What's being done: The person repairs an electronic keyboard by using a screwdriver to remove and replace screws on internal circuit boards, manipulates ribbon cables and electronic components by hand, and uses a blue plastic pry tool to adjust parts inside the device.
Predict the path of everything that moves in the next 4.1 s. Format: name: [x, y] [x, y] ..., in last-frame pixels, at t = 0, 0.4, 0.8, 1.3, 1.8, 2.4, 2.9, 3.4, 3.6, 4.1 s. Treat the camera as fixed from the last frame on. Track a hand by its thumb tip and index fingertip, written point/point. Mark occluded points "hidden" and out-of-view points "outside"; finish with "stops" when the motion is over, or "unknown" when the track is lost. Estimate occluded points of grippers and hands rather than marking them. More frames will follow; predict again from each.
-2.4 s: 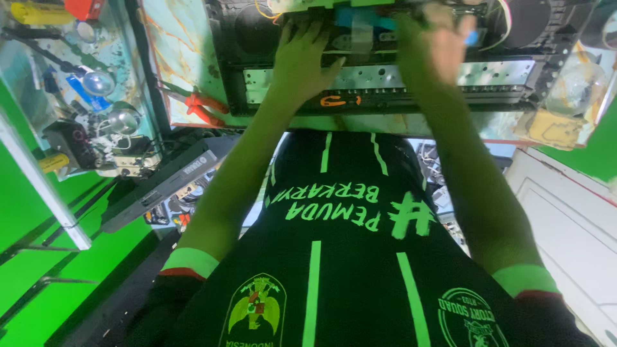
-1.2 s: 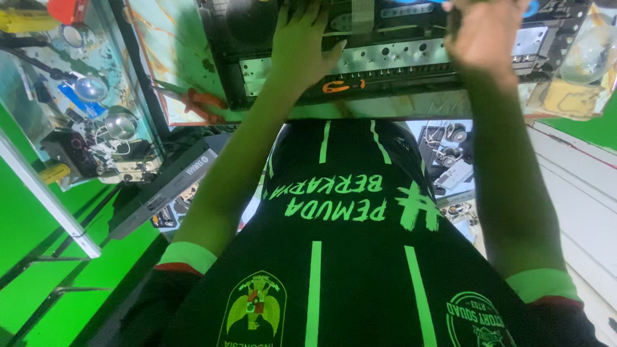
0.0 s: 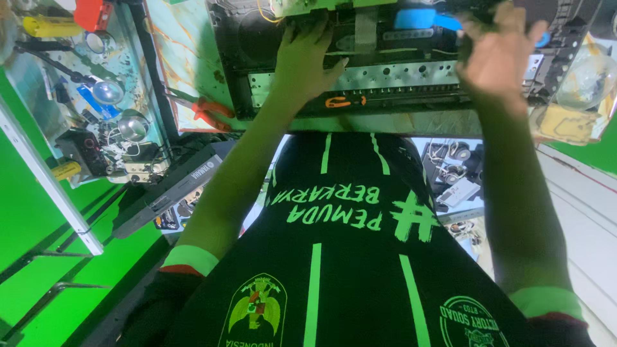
blue plastic brush: [463, 26] [445, 24] [430, 17] [456, 14] [440, 12] [401, 11] [438, 19] [449, 15] [424, 12] [389, 9]
left hand: [343, 62]/[326, 22] [339, 61]/[324, 22] [340, 62]/[324, 22] [343, 59]/[331, 18] [341, 60]/[333, 16] [340, 55]/[329, 16] [333, 36]/[336, 8] [339, 39]/[333, 17] [352, 24]/[346, 6] [327, 21]/[332, 17]
right hand: [463, 65]/[466, 28] [443, 55]/[442, 28] [445, 41]/[430, 26] [461, 40]/[455, 27] [454, 34]/[443, 22] [422, 34]/[417, 29] [450, 42]/[435, 23] [460, 38]/[446, 24] [435, 45]/[430, 23] [415, 23]/outside

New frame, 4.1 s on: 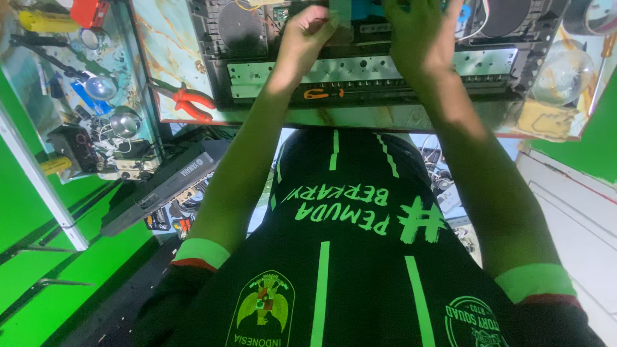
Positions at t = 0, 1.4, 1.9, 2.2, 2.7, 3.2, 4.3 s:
blue plastic brush: [400, 10] [446, 36] [441, 35] [441, 32] [436, 22] [437, 25] [444, 9]
left hand: [338, 18]/[343, 15] [366, 3]/[367, 4] [367, 1]/outside [362, 6]/outside [352, 28]/[347, 29] [356, 47]/[348, 31] [354, 41]/[350, 31]
right hand: [425, 25]/outside [458, 53]/[451, 37] [452, 48]/[446, 35] [452, 48]/[446, 31] [452, 39]/[441, 21] [449, 33]/[442, 13] [473, 13]/[446, 3]

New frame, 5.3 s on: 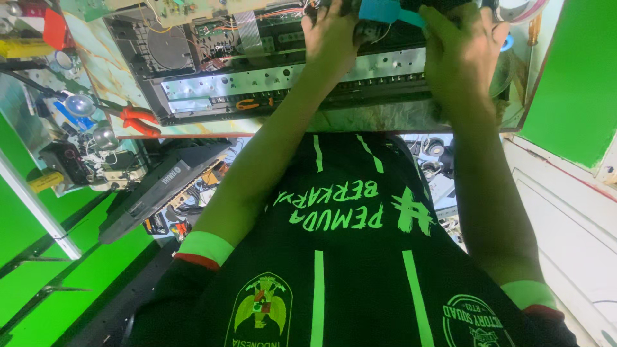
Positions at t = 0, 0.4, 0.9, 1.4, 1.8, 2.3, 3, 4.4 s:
blue plastic brush: [426, 22] [428, 32] [401, 71] stops
small white paper packet: [366, 31] [362, 29] [337, 5] [352, 38] [330, 74] [172, 122] [85, 127] [114, 33]
left hand: [359, 38]/[355, 20] [362, 28]/[356, 23] [330, 16]/[329, 0] [341, 40]/[346, 29] [335, 77]/[336, 61] [208, 106]/[217, 104] [147, 117]/[146, 106] [143, 35]/[139, 31]
right hand: [438, 39]/[426, 21] [433, 48]/[431, 26] [407, 83]/[404, 67] [394, 76]/[393, 59] [354, 72]/[353, 61] [225, 107]/[227, 97] [145, 111]/[148, 104] [157, 39]/[163, 35]

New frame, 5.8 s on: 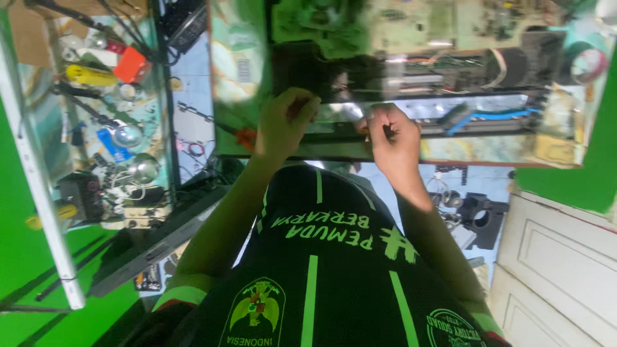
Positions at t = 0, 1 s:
blue plastic brush: [490, 116] [473, 105]
left hand: [318, 102]/[316, 102] [436, 135]/[448, 102]
right hand: [374, 114]/[369, 117] [468, 119]/[467, 105]

